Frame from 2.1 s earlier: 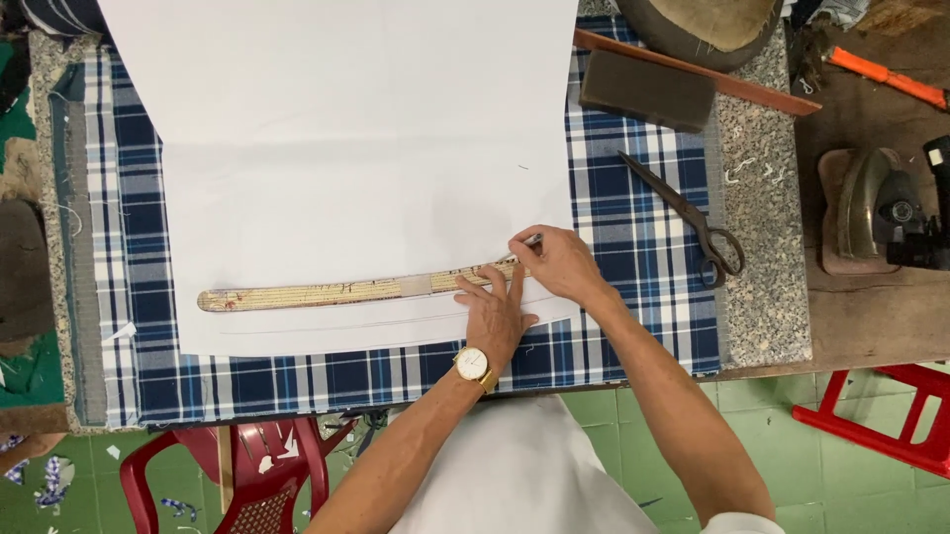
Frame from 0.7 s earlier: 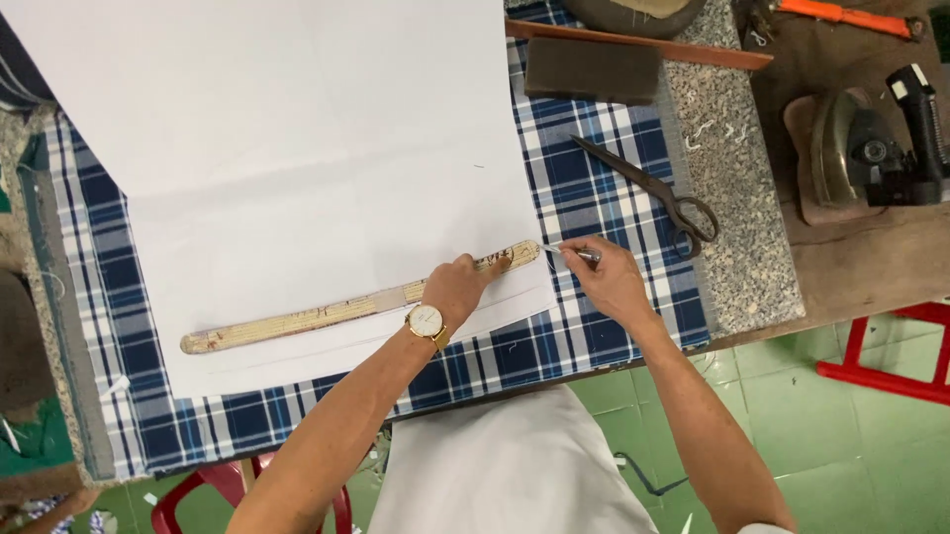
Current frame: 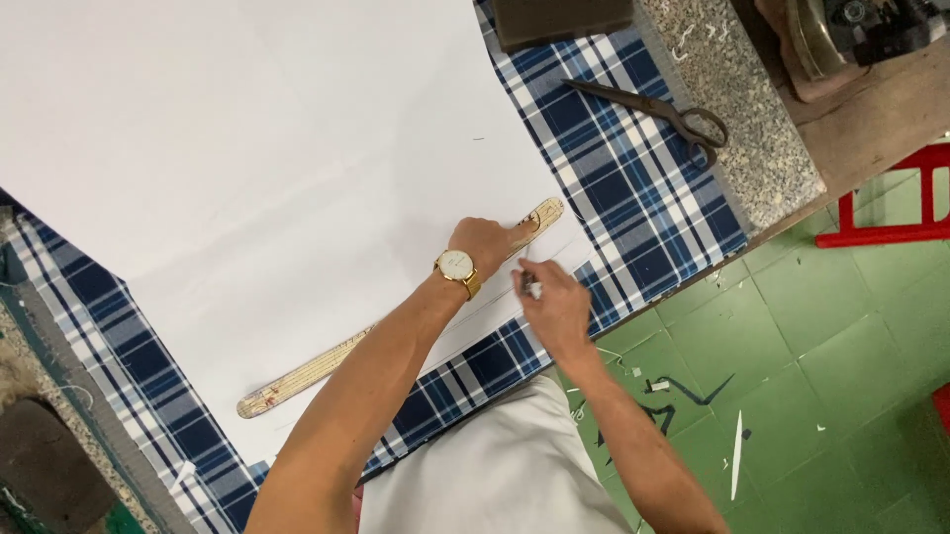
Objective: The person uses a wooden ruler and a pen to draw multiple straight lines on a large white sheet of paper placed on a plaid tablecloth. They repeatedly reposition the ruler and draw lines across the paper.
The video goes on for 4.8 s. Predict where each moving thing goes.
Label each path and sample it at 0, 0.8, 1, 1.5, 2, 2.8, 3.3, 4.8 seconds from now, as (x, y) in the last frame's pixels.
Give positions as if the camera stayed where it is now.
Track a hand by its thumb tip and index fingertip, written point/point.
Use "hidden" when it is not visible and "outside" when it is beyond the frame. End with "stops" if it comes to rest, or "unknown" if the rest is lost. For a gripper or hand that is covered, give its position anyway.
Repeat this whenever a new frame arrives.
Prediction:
curved wooden ruler: (404, 316) (405, 318) (407, 316) (419, 304) (407, 310) (415, 303) (421, 300) (413, 307)
silver pen: (530, 280) (566, 228) (549, 218) (552, 222) (539, 296) (404, 367) (506, 308) (458, 343)
left hand: (496, 247)/(533, 227) (496, 247)/(531, 228) (495, 255)/(527, 230) (418, 304)/(459, 279) (417, 302)/(462, 278) (437, 296)/(466, 275) (436, 291)/(469, 273) (305, 371)/(348, 344)
right hand: (513, 278)/(517, 269) (556, 239)/(549, 222) (546, 245)/(535, 236) (546, 244)/(534, 234) (538, 298)/(532, 287) (399, 381)/(394, 361) (496, 315)/(485, 300) (447, 342)/(432, 326)

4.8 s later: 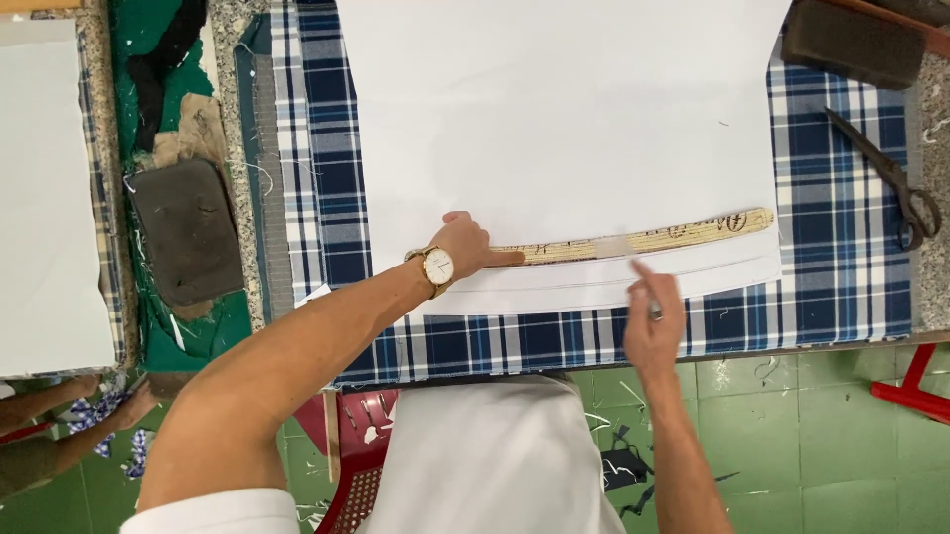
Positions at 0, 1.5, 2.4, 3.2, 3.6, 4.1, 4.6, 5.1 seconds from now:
silver pen: (647, 294) (595, 263) (454, 228) (700, 224) (665, 231) (677, 217) (562, 220) (685, 213)
left hand: (461, 261)/(507, 256) (464, 262)/(514, 258) (508, 284)/(503, 265) (499, 289)/(519, 255) (547, 289)/(540, 254) (620, 278)/(618, 243) (610, 279)/(615, 252) (614, 276)/(616, 243)
right hand: (637, 288)/(627, 269) (590, 277)/(581, 255) (451, 229)/(445, 226) (690, 243)/(669, 233) (672, 267)/(651, 250) (674, 241)/(653, 229) (564, 218)/(551, 216) (684, 214)/(672, 209)

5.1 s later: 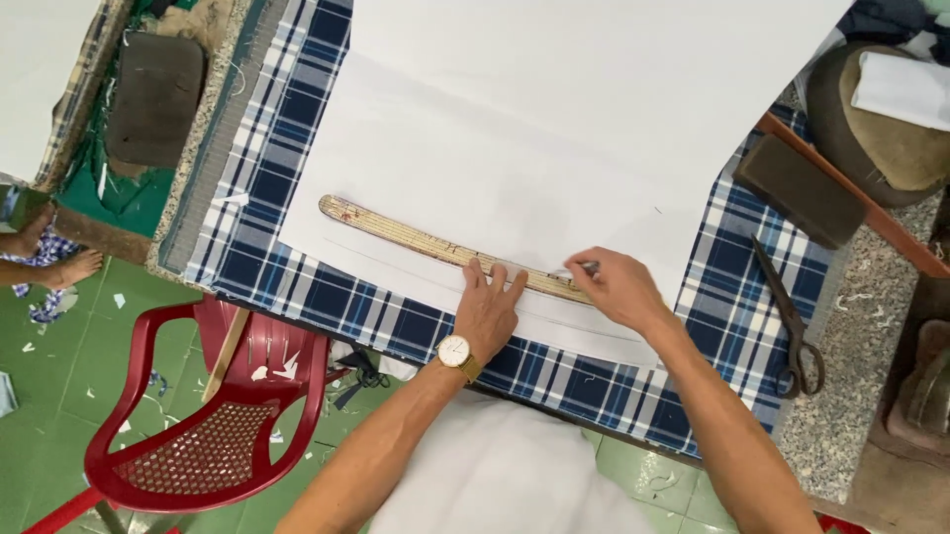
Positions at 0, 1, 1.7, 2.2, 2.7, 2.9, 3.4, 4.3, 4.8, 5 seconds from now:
curved wooden ruler: (487, 266) (497, 267) (496, 267) (491, 266) (503, 238) (508, 228) (491, 262) stops
silver pen: (576, 268) (641, 338) (614, 341) (619, 317) (630, 286) (633, 284) (618, 319) stops
left hand: (505, 304)/(521, 276) (521, 311)/(524, 276) (519, 319)/(522, 276) (493, 320)/(498, 282) (473, 281)/(475, 239) (478, 269)/(478, 227) (464, 304)/(466, 259) (544, 339)/(553, 294) stops
right hand: (572, 267)/(570, 262) (628, 347)/(634, 327) (597, 341)/(610, 321) (592, 332)/(601, 310) (605, 304)/(612, 279) (607, 299)/(615, 275) (592, 333)/(600, 310) stops

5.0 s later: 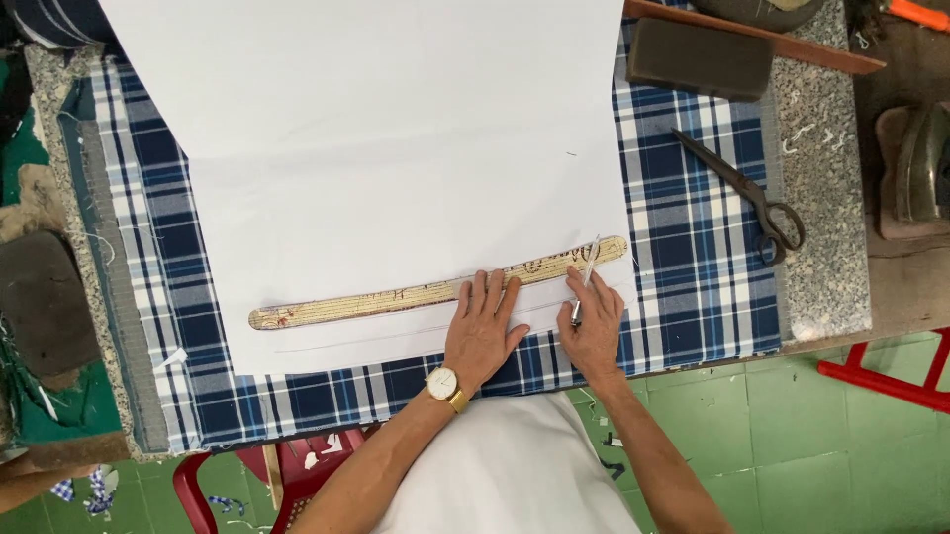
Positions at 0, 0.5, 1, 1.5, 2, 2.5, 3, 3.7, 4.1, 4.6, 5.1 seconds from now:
curved wooden ruler: (439, 291) (438, 291) (433, 293) (437, 281) (436, 272) (439, 269) (446, 267) (435, 268) stops
silver pen: (586, 277) (538, 260) (620, 264) (580, 260) (580, 253) (581, 252) (581, 254) (580, 255) (581, 252) (580, 246) (587, 224)
left hand: (529, 326)/(515, 281) (527, 322)/(513, 278) (527, 322)/(514, 281) (466, 324)/(451, 285) (465, 317)/(451, 277) (437, 317)/(413, 280) (433, 316)/(410, 280) (433, 316)/(411, 279) (435, 318)/(413, 279) (435, 318)/(413, 279) (538, 281)/(531, 250)
right hand: (569, 302)/(564, 281) (529, 258)/(529, 256) (613, 252)/(599, 246) (562, 288)/(556, 264) (561, 279)/(556, 257) (559, 279)/(557, 257) (558, 278)/(557, 257) (558, 277)/(556, 256) (561, 277)/(558, 255) (561, 277)/(557, 254) (561, 268)/(564, 238)

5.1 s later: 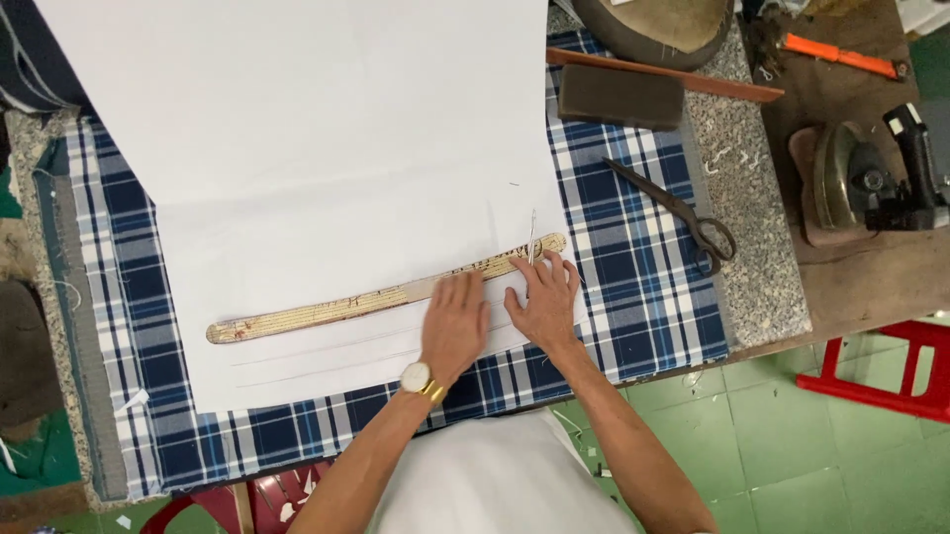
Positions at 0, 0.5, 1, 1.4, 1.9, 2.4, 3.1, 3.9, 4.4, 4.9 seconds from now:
silver pen: (531, 248) (562, 221) (450, 247) (489, 240) (558, 215) (598, 215) (560, 277) (591, 314) (586, 298) (614, 317)
left hand: (488, 303)/(481, 274) (516, 293)/(510, 266) (514, 295)/(506, 282) (524, 293)/(509, 269) (522, 283)/(536, 254) (513, 277)/(536, 253) (510, 266)/(541, 253) (507, 261)/(542, 252) stops
right hand: (512, 290)/(511, 262) (557, 227)/(543, 213) (442, 252)/(441, 247) (484, 238)/(483, 238) (553, 217)/(552, 216) (597, 218)/(591, 218) (551, 279)/(554, 272) (578, 306)/(578, 297) (570, 296)/(566, 287) (598, 311)/(590, 303)

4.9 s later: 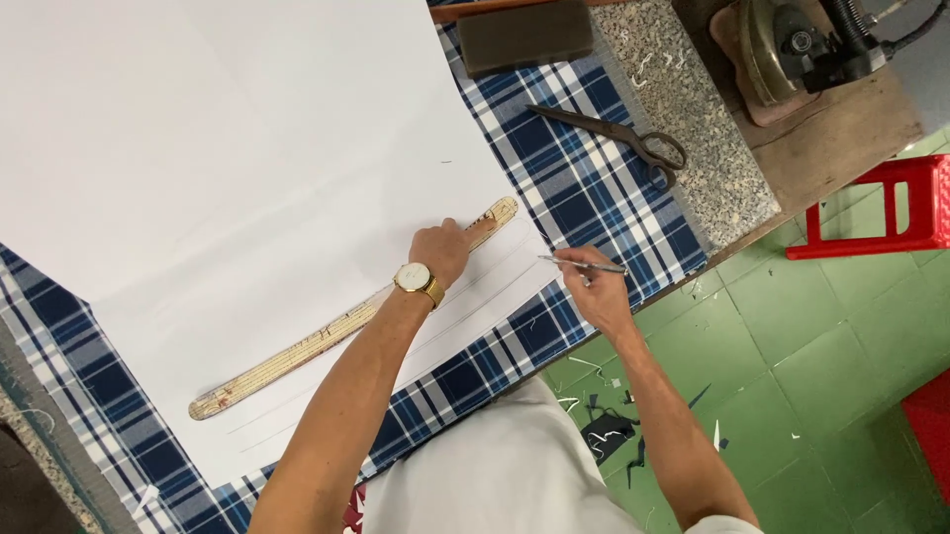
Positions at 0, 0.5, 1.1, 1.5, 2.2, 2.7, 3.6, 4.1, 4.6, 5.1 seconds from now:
silver pen: (582, 264) (567, 274) (505, 269) (500, 264) (496, 262) (497, 264) (510, 258) (501, 196) (445, 226) (527, 172)
left hand: (459, 242)/(495, 221) (460, 243)/(494, 221) (467, 246)/(491, 227) (447, 299)/(453, 273) (338, 376)/(303, 354) (340, 377)/(306, 353) (476, 268)/(477, 240) (483, 275)/(476, 243) (489, 272)/(477, 261) (478, 256)/(496, 220)
right hand: (565, 263)/(555, 257) (550, 275)/(539, 267) (506, 264)/(487, 239) (495, 260)/(482, 240) (490, 259)/(478, 243) (491, 258)/(479, 241) (504, 253)/(488, 240) (482, 201)/(483, 199) (435, 229)/(436, 233) (519, 178)/(517, 181)

